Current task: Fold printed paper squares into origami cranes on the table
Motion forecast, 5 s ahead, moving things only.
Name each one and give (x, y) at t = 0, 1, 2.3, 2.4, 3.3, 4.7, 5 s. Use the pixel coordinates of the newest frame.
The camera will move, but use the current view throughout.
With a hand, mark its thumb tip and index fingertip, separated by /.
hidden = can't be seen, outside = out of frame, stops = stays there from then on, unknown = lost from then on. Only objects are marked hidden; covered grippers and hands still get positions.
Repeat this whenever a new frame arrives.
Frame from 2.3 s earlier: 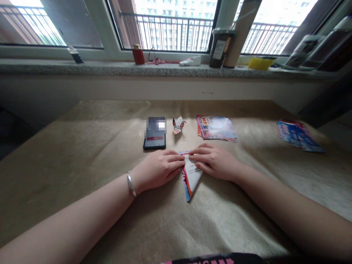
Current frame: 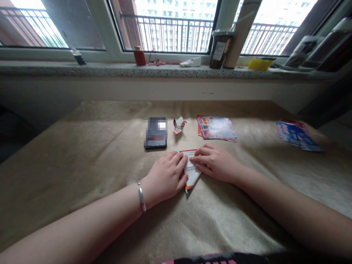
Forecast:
left hand: (189, 176)/(189, 159) (195, 180)/(199, 169) (196, 182)/(206, 174) (196, 182)/(206, 173) (197, 180)/(206, 172) (194, 183)/(203, 176) (194, 183)/(204, 177)
right hand: (196, 165)/(191, 163) (205, 173)/(200, 172) (208, 173)/(207, 176) (208, 173)/(207, 175) (211, 171)/(208, 174) (218, 155)/(216, 155) (218, 154)/(216, 154)

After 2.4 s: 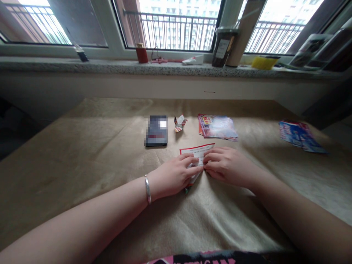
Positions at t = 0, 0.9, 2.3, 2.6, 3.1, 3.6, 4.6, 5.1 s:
left hand: (195, 177)/(205, 169) (196, 175)/(205, 168) (193, 179)/(202, 172) (193, 179)/(203, 172) (194, 177)/(204, 171) (193, 175)/(202, 172) (188, 169)/(196, 169) (189, 172)/(198, 167)
right hand: (207, 168)/(206, 171) (210, 167)/(207, 170) (218, 151)/(216, 152) (218, 150)/(216, 151) (220, 147)/(219, 148) (206, 163)/(203, 163) (208, 164)/(202, 165) (203, 165)/(198, 168)

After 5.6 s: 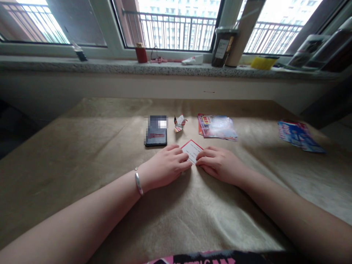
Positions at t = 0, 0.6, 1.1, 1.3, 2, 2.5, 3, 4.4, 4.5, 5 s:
left hand: (185, 169)/(189, 168) (182, 165)/(184, 167) (178, 164)/(179, 168) (176, 164)/(177, 168) (168, 163)/(169, 169) (162, 161)/(162, 169) (157, 161)/(160, 170) (178, 167)/(184, 166) (178, 166)/(183, 166) (176, 165)/(181, 166)
right hand: (202, 165)/(197, 167) (203, 165)/(198, 167) (205, 165)/(199, 168) (205, 165)/(199, 168) (205, 165)/(200, 168) (206, 165)/(200, 168) (206, 165)/(200, 168) (211, 163)/(204, 166) (214, 163)/(207, 167) (224, 160)/(216, 167)

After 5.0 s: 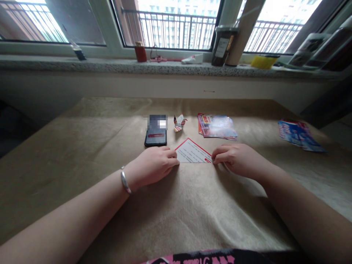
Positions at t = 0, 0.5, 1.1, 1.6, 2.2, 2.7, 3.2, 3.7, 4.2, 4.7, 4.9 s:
printed paper square with red-bordered white back: (190, 153) (190, 153) (189, 150) (187, 151) (190, 151) (189, 145) (188, 153) (189, 158) (192, 157) (194, 160) (195, 161)
left hand: (174, 164)/(178, 166) (173, 162)/(177, 164) (172, 155)/(179, 150) (174, 161)/(183, 144) (171, 156)/(181, 137) (172, 155)/(182, 146) (179, 169)/(185, 160) (179, 171)/(186, 160) (177, 173)/(187, 157) (179, 180)/(191, 164) (177, 167)/(185, 162)
right hand: (223, 159)/(215, 167) (229, 158)/(220, 166) (209, 155)/(204, 150) (202, 159)/(197, 145) (206, 152)/(207, 152) (208, 154)/(207, 157) (205, 164)/(201, 165) (205, 159)/(203, 159) (212, 145)/(213, 144) (203, 158)/(198, 140) (203, 163)/(196, 142)

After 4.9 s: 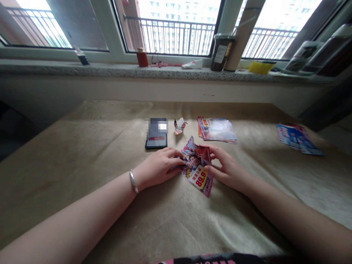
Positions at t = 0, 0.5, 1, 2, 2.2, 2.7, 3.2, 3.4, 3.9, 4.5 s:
printed paper square with red-bordered white back: (197, 165) (195, 167) (197, 163) (193, 162) (191, 162) (189, 157) (188, 154) (187, 153) stops
left hand: (182, 171)/(188, 165) (181, 168)/(182, 163) (180, 165)/(183, 164) (183, 171)/(183, 172) (179, 168)/(179, 168) (177, 168)/(178, 165) (180, 169)/(179, 170) (180, 171)/(180, 170) (181, 161)/(179, 167) (178, 160)/(174, 164)
right hand: (205, 166)/(199, 148) (202, 171)/(194, 151) (210, 154)/(205, 148) (205, 166)/(199, 164) (205, 169)/(197, 165) (203, 175)/(196, 172) (203, 171)/(198, 174) (201, 170)/(198, 172) (202, 166)/(194, 165) (201, 165)/(194, 164)

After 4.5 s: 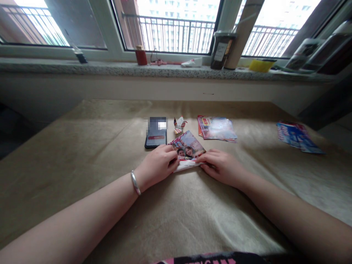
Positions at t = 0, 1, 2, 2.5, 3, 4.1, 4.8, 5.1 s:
left hand: (180, 160)/(175, 164) (178, 157)/(175, 159) (178, 156)/(176, 157) (177, 156)/(179, 157) (182, 160)/(179, 162) (187, 171)/(186, 162) (192, 177)/(190, 160) (191, 177)/(191, 161)
right hand: (204, 165)/(196, 164) (203, 160)/(194, 159) (201, 161)/(193, 159) (202, 162)/(193, 159) (203, 161)/(194, 159) (205, 161)/(200, 160) (209, 159)/(206, 161) (211, 158)/(209, 161)

